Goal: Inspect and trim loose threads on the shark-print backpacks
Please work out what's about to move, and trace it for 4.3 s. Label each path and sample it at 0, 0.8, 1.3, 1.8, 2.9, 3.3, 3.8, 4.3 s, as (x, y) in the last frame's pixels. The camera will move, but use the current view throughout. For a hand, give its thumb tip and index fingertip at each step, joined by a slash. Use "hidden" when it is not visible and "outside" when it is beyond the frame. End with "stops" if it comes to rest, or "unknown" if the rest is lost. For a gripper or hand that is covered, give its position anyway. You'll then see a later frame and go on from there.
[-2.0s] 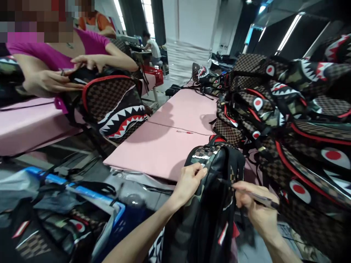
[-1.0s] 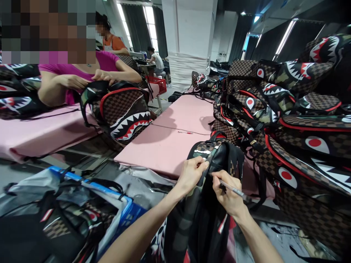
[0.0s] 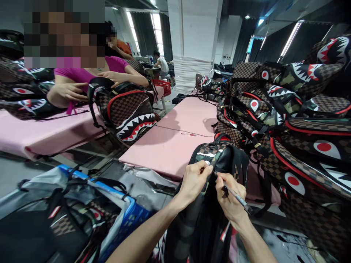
shark-print checkered backpack: (205, 203) (206, 202) (207, 202) (207, 203) (206, 203) (206, 202) (206, 200) (202, 192)
clear pen with black tip: (235, 194) (243, 176) (239, 170) (239, 171) (232, 192) (224, 203) (221, 203) (225, 178)
left hand: (212, 167)/(208, 176) (211, 166)/(207, 176) (211, 166)/(208, 175) (211, 165)/(208, 175) (210, 165)/(206, 174) (210, 165)/(206, 173) (210, 164)/(206, 173) (201, 159)/(198, 168)
right hand: (219, 180)/(216, 179) (224, 172)/(219, 174) (223, 168)/(219, 174) (223, 168)/(219, 173) (217, 178)/(213, 178) (214, 182)/(212, 177) (211, 181)/(209, 176) (211, 173)/(206, 174)

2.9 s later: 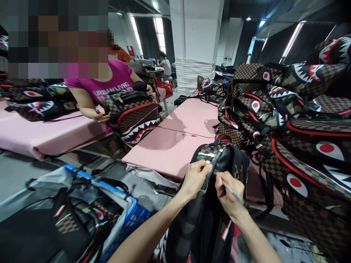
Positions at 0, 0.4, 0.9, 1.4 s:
shark-print checkered backpack: (207, 203) (207, 202) (207, 200) (203, 193)
clear pen with black tip: (233, 193) (225, 203) (222, 203) (226, 178)
left hand: (211, 165)/(207, 174) (211, 165)/(207, 173) (211, 165)/(207, 174) (202, 159)/(199, 168)
right hand: (218, 179)/(214, 178) (215, 182)/(212, 178) (212, 182)/(210, 176) (212, 173)/(207, 175)

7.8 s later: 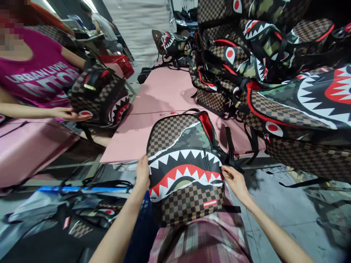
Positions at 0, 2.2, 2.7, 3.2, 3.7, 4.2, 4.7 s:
shark-print checkered backpack: (185, 169) (176, 165) (177, 154) (178, 155) (179, 158) (164, 144) (162, 145)
clear pen with red grip: (169, 113) (169, 113) (169, 113) (168, 97) (219, 118) (186, 97) (180, 110)
left hand: (148, 157)/(150, 155) (192, 164)/(197, 163) (189, 162)/(196, 155) unknown

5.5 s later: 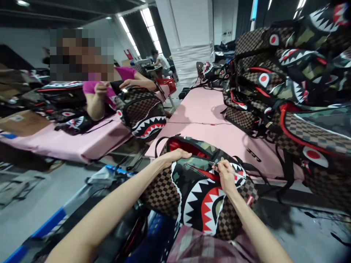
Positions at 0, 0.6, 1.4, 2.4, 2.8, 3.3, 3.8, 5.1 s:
shark-print checkered backpack: (199, 186) (192, 183) (191, 183) (192, 182) (193, 182) (193, 182) stops
clear pen with black tip: (222, 169) (217, 188) (218, 188) (219, 187) (219, 187) (219, 188) (219, 187) (215, 193)
left hand: (196, 155)/(193, 159) (189, 154)/(182, 162) (189, 155)/(179, 163) (192, 155)/(182, 163) (192, 156)/(184, 164) (192, 156)/(183, 164) (193, 156)/(185, 164) (195, 155)/(184, 162)
right hand: (220, 163)/(219, 167) (192, 173)/(189, 171) (190, 174)/(187, 172) (192, 173)/(189, 172) stops

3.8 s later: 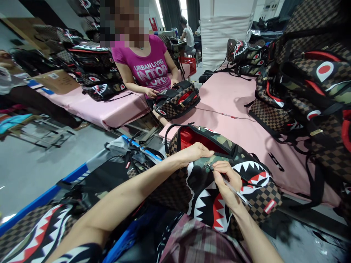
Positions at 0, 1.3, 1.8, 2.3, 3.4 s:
clear pen with black tip: (234, 190) (230, 196) (235, 192) (236, 192) (239, 181)

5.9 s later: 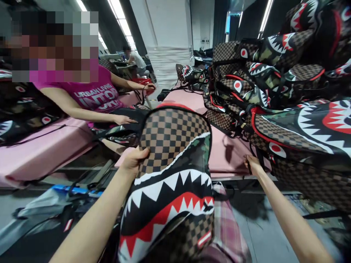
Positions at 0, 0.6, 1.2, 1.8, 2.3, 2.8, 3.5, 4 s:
shark-print checkered backpack: hidden (183, 185) (191, 180) (197, 194) (190, 189) (196, 183) stops
black thread snips: (247, 161) (232, 146) hidden hidden hidden hidden hidden hidden
right hand: (246, 155)/(244, 158) (219, 142)/(222, 144) (224, 220)/(223, 223) (227, 216)/(228, 220) (206, 166)/(208, 166) (215, 168)/(218, 170) (215, 130)/(213, 129) (225, 136)/(223, 133)

